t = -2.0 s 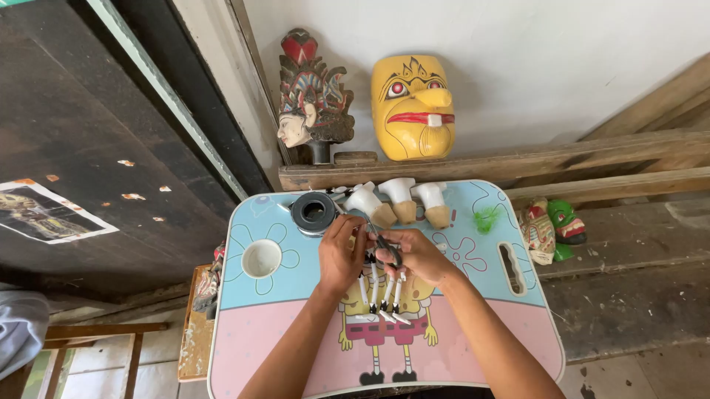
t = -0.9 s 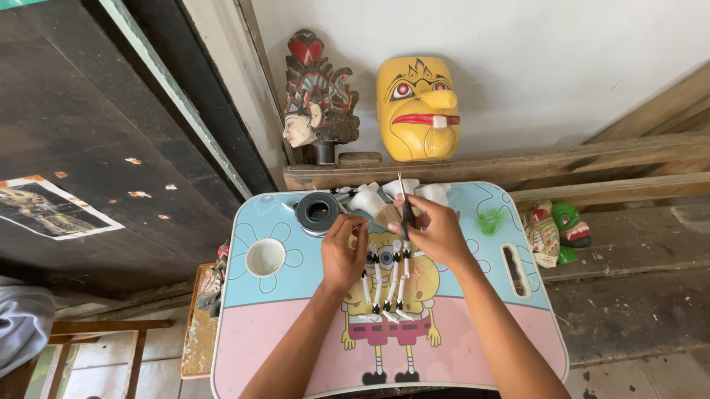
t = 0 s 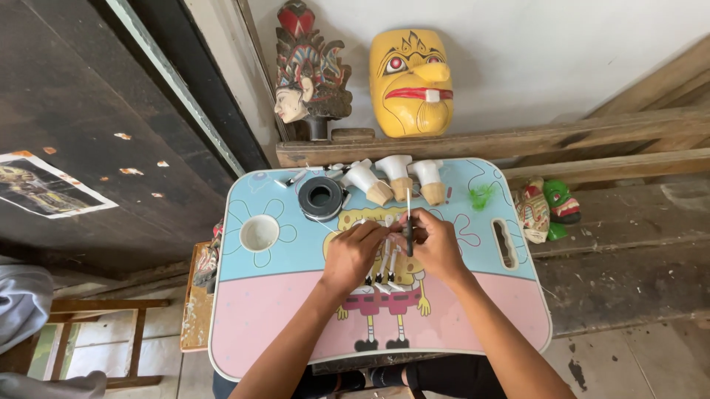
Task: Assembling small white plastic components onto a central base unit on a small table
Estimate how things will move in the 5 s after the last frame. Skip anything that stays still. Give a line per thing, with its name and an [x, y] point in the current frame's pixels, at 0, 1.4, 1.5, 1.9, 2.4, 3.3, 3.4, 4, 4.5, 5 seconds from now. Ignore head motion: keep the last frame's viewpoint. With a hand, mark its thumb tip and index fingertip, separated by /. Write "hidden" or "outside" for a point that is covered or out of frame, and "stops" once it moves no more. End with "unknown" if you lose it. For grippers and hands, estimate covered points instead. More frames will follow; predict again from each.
black-handled scissors: [409, 227] [425, 222] [429, 220] [431, 217] [444, 211] [454, 209] [453, 209] [400, 251] [388, 243] [386, 246]
dark round thread spool: [321, 198] [321, 198] [321, 198] [304, 213] stops
left hand: [384, 234]/[387, 234] [379, 225]/[379, 225] [376, 222]/[376, 222] [368, 218]/[362, 214] [365, 216]/[364, 217] [365, 216]/[365, 219] [364, 217]/[364, 219] [364, 216]/[364, 217] [367, 217]/[367, 218] [368, 221]/[368, 222]
right hand: [393, 238]/[399, 224] [416, 223]/[420, 215] [420, 220]/[425, 213] [423, 220]/[428, 214] [437, 213]/[443, 207] [444, 209]/[451, 204] [443, 210]/[451, 203] [386, 261]/[382, 208] [369, 251]/[370, 213] [369, 254]/[371, 244]

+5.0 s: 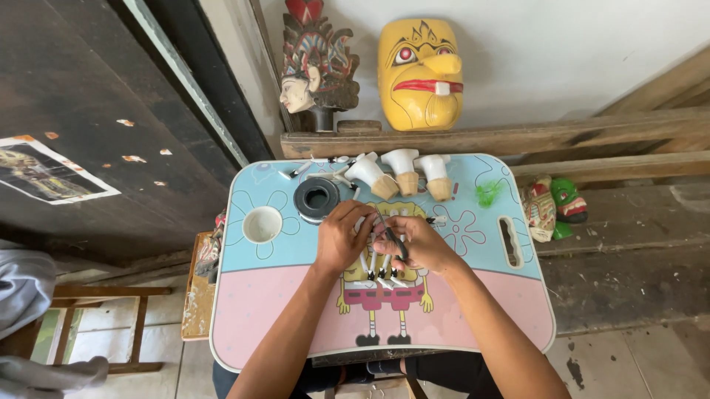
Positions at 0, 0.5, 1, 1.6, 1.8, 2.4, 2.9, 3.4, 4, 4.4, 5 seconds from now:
black-handled scissors: [393, 239] [390, 236] [401, 228] [402, 220] [399, 222] [432, 229] stops
white puppet arm piece with black band: [433, 221] [433, 221] [433, 221] [433, 221] [433, 221] [433, 221] [433, 221] [410, 221] [421, 199] [429, 205] [424, 222]
left hand: [375, 214]/[375, 215] [375, 213]/[375, 213] [363, 205]/[365, 204] [408, 254]/[387, 193] [404, 249]/[390, 195] [368, 214]/[371, 188] [378, 211]/[378, 198] [380, 214]/[380, 204] [385, 218]/[387, 211] [381, 211]/[385, 205] [393, 217]/[399, 210]
right hand: [375, 247]/[377, 237] [373, 249]/[377, 243] [391, 239]/[395, 191] [384, 232]/[407, 207] [389, 236]/[402, 215] [451, 239]/[447, 227] [441, 233]/[436, 226] [420, 228]/[414, 222] [424, 205]/[421, 202] [423, 216]/[422, 207] [419, 241]/[416, 233]

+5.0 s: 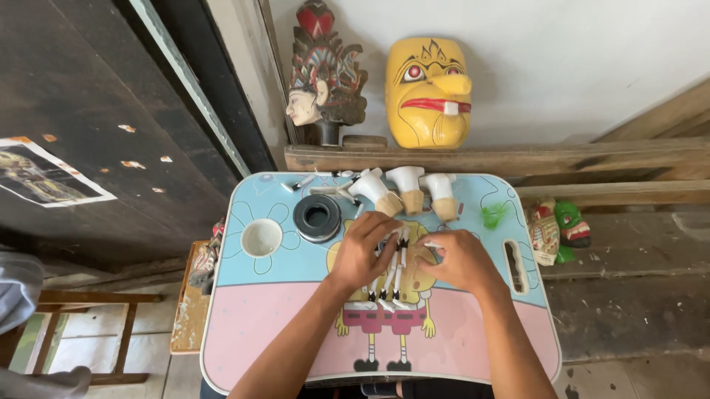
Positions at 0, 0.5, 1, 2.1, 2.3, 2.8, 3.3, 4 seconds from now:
white puppet arm piece with black band: [432, 244] [421, 244] [431, 234] [434, 231] [435, 230] [432, 231] [415, 227] [408, 228]
left hand: [396, 234]/[403, 226] [410, 245]/[411, 236] [392, 230]/[393, 230] stops
right hand: [421, 259]/[419, 250] [411, 247]/[410, 243] [418, 234]/[413, 228] [411, 233]/[407, 227] [411, 231]/[408, 225] [410, 231]/[407, 229] [408, 224]/[399, 220] [404, 230]/[396, 226]

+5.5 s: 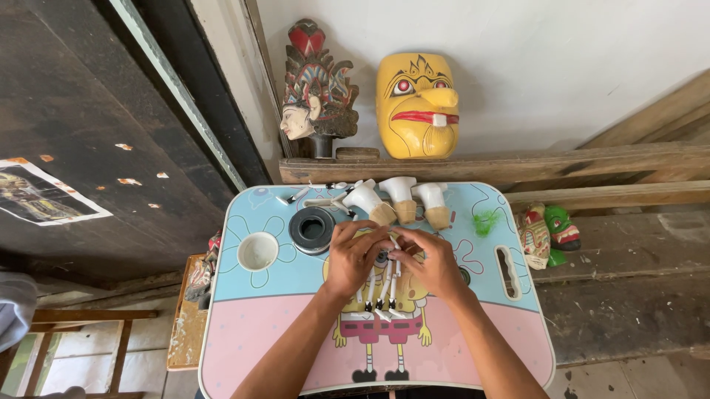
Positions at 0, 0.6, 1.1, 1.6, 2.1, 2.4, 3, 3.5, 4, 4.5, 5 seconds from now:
left hand: [388, 237]/[387, 229] [394, 244]/[393, 238] [399, 246]/[394, 242] [397, 243]/[393, 243] [387, 235]/[386, 229] stops
right hand: [392, 251]/[391, 227] [403, 241]/[398, 237] [413, 234]/[408, 236] [415, 234]/[408, 235] [416, 236]/[408, 228] [412, 240]/[409, 230] [426, 233]/[423, 227] [421, 242]/[422, 238] [428, 239]/[428, 246] [430, 231]/[423, 234] [412, 236]/[414, 219]

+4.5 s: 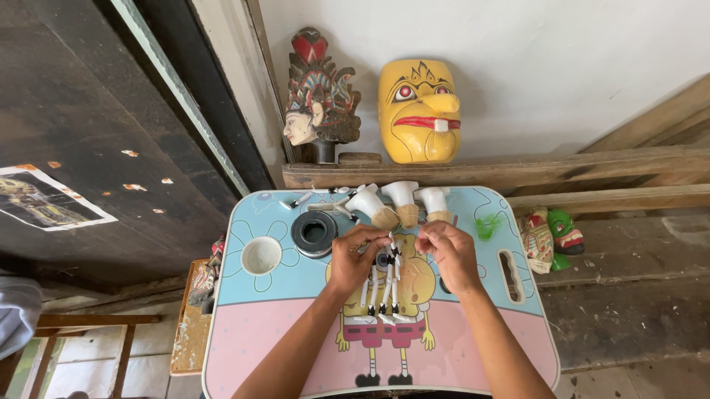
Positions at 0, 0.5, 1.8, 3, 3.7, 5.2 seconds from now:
white puppet arm piece with black band: [394, 246] [394, 248] [398, 254] [397, 255] [399, 263] [395, 268]
left hand: [388, 237]/[389, 232] [390, 237]/[390, 232] [392, 241]/[396, 235] [395, 243]/[399, 237] [399, 246]/[402, 235] [396, 248]/[396, 248]
right hand: [432, 235]/[425, 238] [415, 240]/[417, 223] [412, 239]/[411, 236] [409, 244]/[407, 242] [404, 249]/[401, 245] [401, 250]/[399, 245]

